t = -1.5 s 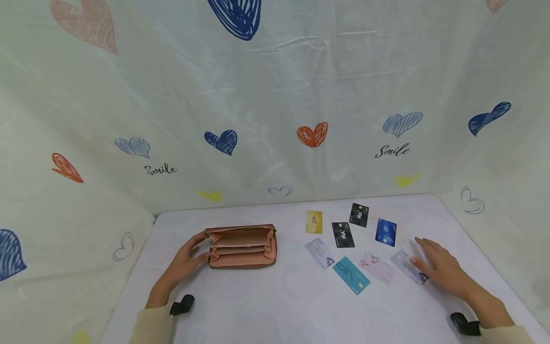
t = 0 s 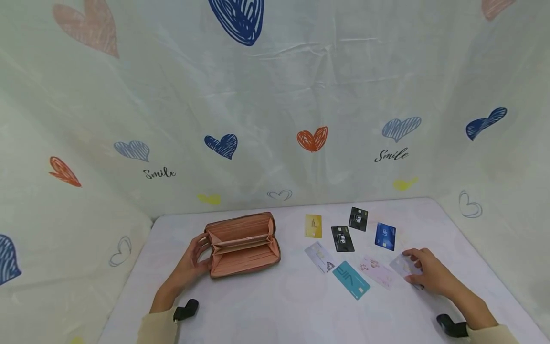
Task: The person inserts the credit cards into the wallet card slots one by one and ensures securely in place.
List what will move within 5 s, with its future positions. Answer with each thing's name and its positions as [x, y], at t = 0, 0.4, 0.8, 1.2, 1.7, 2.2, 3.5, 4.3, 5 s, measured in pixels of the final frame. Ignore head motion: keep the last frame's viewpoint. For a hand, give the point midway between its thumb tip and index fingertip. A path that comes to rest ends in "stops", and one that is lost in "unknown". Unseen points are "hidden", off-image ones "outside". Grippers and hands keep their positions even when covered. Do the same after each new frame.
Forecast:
pale lavender card: [407, 270] [408, 272] [410, 274] [409, 276] [381, 264] [326, 254] [246, 224] [229, 226] [225, 225]
right hand: [406, 269] [406, 271] [410, 270] [409, 268] [380, 259] [329, 246] [244, 221] [231, 222] [224, 223]

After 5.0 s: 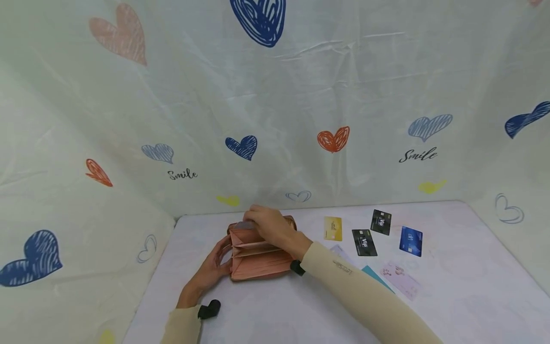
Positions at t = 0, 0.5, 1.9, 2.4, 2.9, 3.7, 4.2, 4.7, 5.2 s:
right hand: [243, 223] [239, 224] [237, 227] [236, 228] [236, 231] [233, 240] [281, 231] [345, 239] [388, 256]

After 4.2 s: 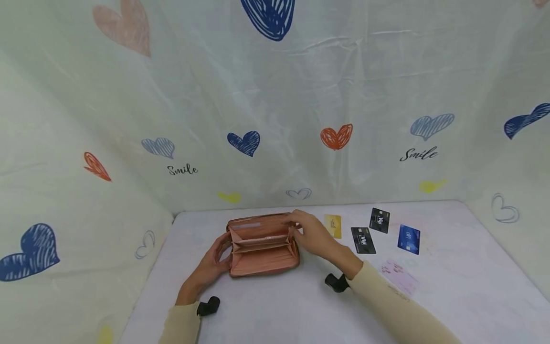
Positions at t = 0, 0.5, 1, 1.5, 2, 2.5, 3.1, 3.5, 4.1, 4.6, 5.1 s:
pink patterned card: [400, 277] [400, 277] [400, 277] [400, 277] [400, 275] [401, 274] [403, 276] [404, 276] [382, 260] [356, 248] [330, 237]
right hand: [282, 228] [345, 237] [387, 254] [386, 270] [377, 276] [396, 272] [399, 272] [404, 266] [381, 251] [354, 239] [328, 229]

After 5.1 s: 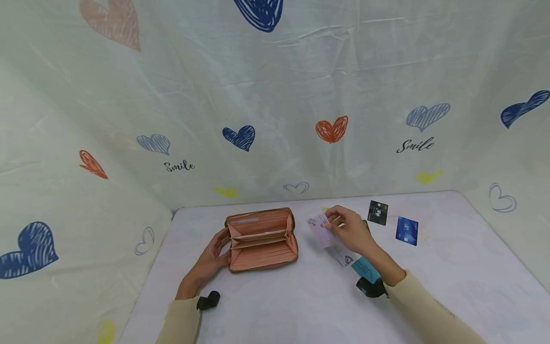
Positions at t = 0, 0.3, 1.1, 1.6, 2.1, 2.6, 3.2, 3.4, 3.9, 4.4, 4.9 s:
pink patterned card: [325, 230] [307, 222] [288, 208] [281, 206] [278, 209] [276, 211] stops
right hand: [325, 223] [308, 216] [287, 203] [282, 203] [277, 205] [270, 208] [269, 212] stops

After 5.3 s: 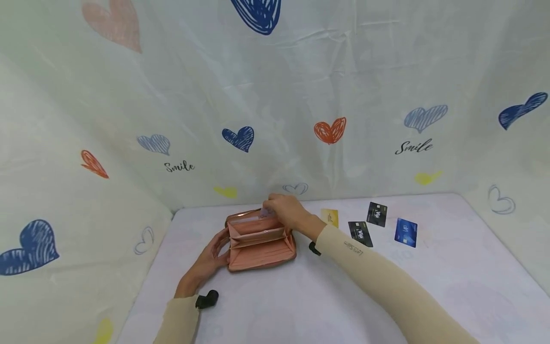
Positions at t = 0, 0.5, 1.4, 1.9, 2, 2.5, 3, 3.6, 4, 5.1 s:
right hand: [267, 213] [265, 217] [265, 222] [295, 227] [305, 229] [347, 246] [369, 263] [370, 273] [367, 274] [365, 275]

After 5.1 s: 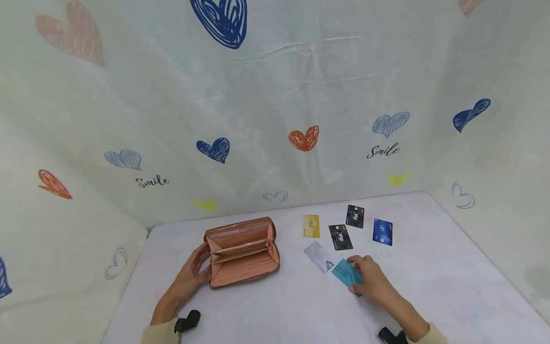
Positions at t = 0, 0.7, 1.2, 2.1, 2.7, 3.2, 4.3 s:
teal card: [349, 275] [349, 275] [352, 281] [340, 269] [319, 256] [287, 242] [230, 232]
right hand: [347, 277] [348, 277] [352, 275] [343, 265] [322, 251] [291, 237] [232, 229]

